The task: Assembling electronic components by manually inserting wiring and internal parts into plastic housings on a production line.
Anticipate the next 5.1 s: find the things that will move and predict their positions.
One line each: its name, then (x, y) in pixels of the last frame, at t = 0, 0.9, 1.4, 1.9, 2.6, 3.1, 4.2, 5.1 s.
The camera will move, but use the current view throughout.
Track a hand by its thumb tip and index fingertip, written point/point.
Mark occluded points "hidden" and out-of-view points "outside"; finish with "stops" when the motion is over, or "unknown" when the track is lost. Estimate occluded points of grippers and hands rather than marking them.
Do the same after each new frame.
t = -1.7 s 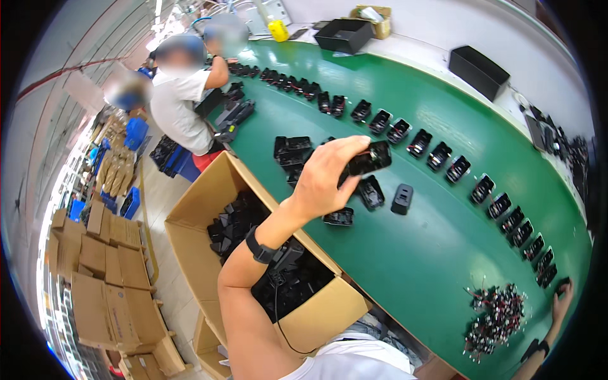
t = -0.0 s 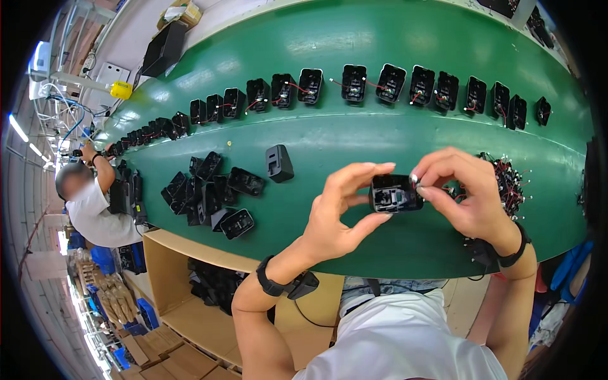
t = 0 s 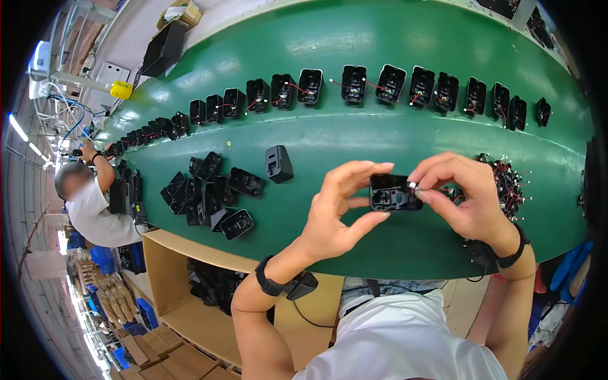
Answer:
black plastic housing: (395, 193) (403, 219) (393, 200) (400, 204) (404, 207) (401, 207) (408, 218) (454, 170)
small circuit board with red wire: (413, 188) (415, 230) (414, 204) (409, 205) (414, 202) (406, 198) (419, 226) (447, 196)
left hand: (385, 217)/(373, 169) (378, 238)/(394, 179) (377, 220)/(372, 202) (384, 221)/(386, 222) (386, 222)/(388, 226) (390, 228)/(387, 223) (386, 230)/(378, 181) (350, 188)/(347, 163)
right hand: (424, 193)/(425, 183) (419, 229)/(421, 218) (422, 204)/(430, 197) (413, 206)/(426, 199) (418, 206)/(435, 205) (412, 203)/(427, 199) (418, 251)/(419, 223) (458, 210)/(468, 178)

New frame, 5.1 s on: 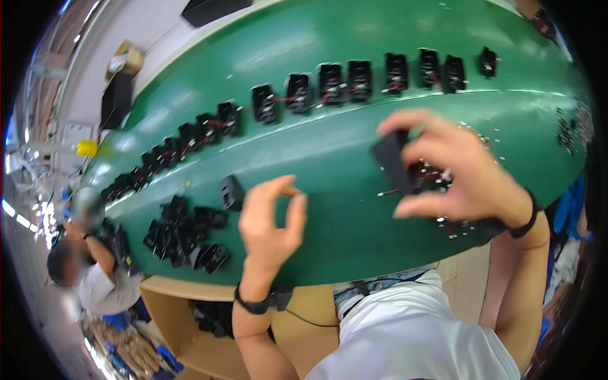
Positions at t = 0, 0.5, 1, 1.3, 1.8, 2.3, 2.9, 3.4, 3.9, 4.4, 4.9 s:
black plastic housing: (396, 161) (502, 66) (479, 73) (480, 62) stops
black plastic housing: (232, 193) (248, 185) (249, 181) (239, 180) (237, 180) (232, 180) (341, 194) (329, 209) (325, 218) (335, 215) (325, 206)
small circuit board with red wire: hidden hidden hidden hidden hidden hidden (398, 183) (377, 198) (342, 207) (357, 213) (353, 201)
left hand: (304, 200)/(292, 177) (258, 184)/(241, 171) (258, 182)/(240, 166) (252, 185)/(228, 168) (249, 184)/(228, 166) (245, 187)/(223, 165) (344, 214)/(349, 178) (345, 225)/(344, 158) (341, 238)/(346, 163) (340, 229)/(353, 165) (324, 235)/(349, 165)
right hand: (416, 200)/(420, 164) (498, 81)/(508, 73) (475, 94)/(478, 73) (468, 60)/(475, 42) (477, 75)/(465, 51) (506, 126)/(502, 103) (411, 186)/(405, 171) (394, 191)/(370, 186) (374, 210)/(350, 202) (374, 214)/(370, 206) (369, 199)/(365, 188)

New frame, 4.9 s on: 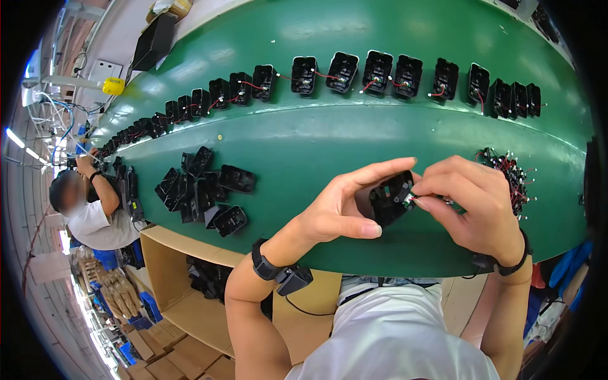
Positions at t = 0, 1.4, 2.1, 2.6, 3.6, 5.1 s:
black plastic housing: (390, 199) (400, 198) (405, 199) (397, 201) (442, 180) (546, 108)
black plastic housing: (237, 179) (237, 179) (237, 179) (237, 179) (237, 179) (256, 175)
small circuit board with red wire: (409, 199) (398, 192) (409, 193) (397, 214) hidden hidden
left hand: (379, 228)/(405, 160) (412, 238)/(407, 162) (401, 250)/(402, 147) (359, 167)/(409, 189) (377, 215)/(392, 190) (260, 186)/(251, 155)
right hand: (424, 200)/(426, 189) (412, 195)/(417, 189) (433, 205)/(419, 188) (416, 232)/(411, 210) (460, 206)/(423, 191) (544, 120)/(547, 101)

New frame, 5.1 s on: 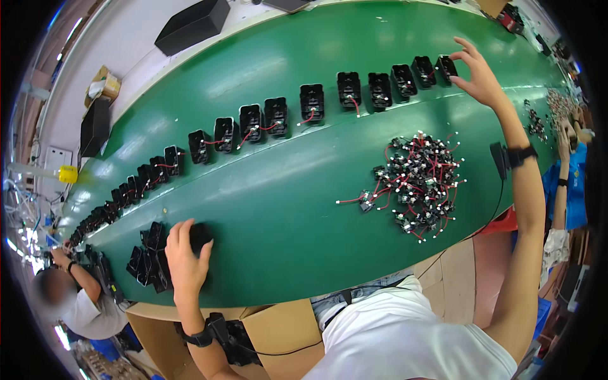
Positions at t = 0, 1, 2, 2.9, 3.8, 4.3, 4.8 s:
black plastic housing: (447, 69) (431, 72) stops
black plastic housing: hidden (304, 227) (306, 243) (300, 217) (459, 45) (458, 71) (449, 74)
black plastic housing: (199, 237) (228, 211) (228, 211) (228, 211) (236, 211) (246, 206) (283, 221)
small circuit board with red wire: (367, 200) (361, 205) (331, 245) (315, 182) hidden hidden hidden
left hand: (208, 246)/(191, 221) (314, 234)/(300, 201) (317, 278)/(316, 197) (299, 229)/(299, 186) (245, 209)/(224, 185) (258, 215)/(241, 184) (298, 225)/(279, 196)
right hand: (454, 82)/(450, 63) (365, 207)/(359, 203) (329, 255)/(324, 249) (322, 219)/(311, 222) (467, 70)/(470, 54) (466, 86)/(463, 73) (386, 197)/(377, 190)

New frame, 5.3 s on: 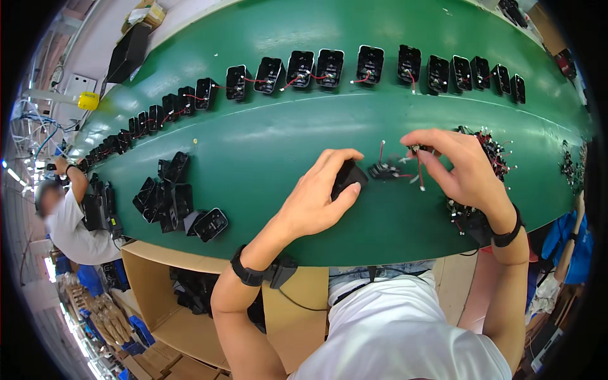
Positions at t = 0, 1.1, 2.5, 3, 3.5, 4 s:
black plastic housing: (349, 180) (352, 190) (353, 182) (365, 192) (362, 192) (423, 166)
small circuit board with red wire: (416, 150) (369, 206) (354, 199) (365, 206) (395, 173) hidden
left hand: (357, 189)/(357, 153) (377, 203)/(351, 149) (374, 204)/(347, 140) (388, 224)/(360, 155) (395, 222)/(373, 159) (327, 220)/(314, 170)
right hand: (426, 155)/(411, 140) (372, 210)/(376, 198) (373, 226)/(366, 194) (375, 212)/(373, 195) (385, 220)/(381, 201) (437, 217)/(442, 181)

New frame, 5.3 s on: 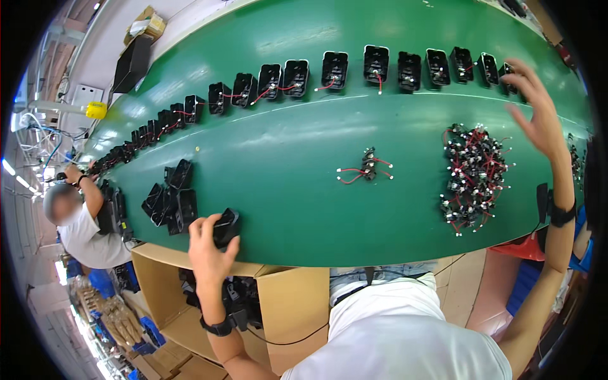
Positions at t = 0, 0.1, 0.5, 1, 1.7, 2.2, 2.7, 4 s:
black plastic housing: (226, 228) (247, 224) (291, 218) stops
black plastic housing: (215, 234) (236, 233) (248, 220) (356, 215) (354, 215) (351, 215) (354, 222) (364, 194)
small circuit board with red wire: hidden hidden (372, 163) (409, 183) (389, 213) (398, 194) hidden hidden
left hand: (233, 241)/(217, 217) (252, 238)/(235, 213) (262, 231)/(241, 200) (372, 232)/(363, 184) (374, 225)/(380, 197) (384, 222)/(383, 185) (383, 212)/(383, 190) (393, 196)/(379, 175)
right hand: (513, 106)/(510, 82) (464, 148)/(452, 124) (385, 164)/(371, 155) (415, 187)/(391, 160) (381, 228)/(387, 205) (402, 206)/(387, 183) (405, 193)/(400, 177) (397, 172)/(395, 159)

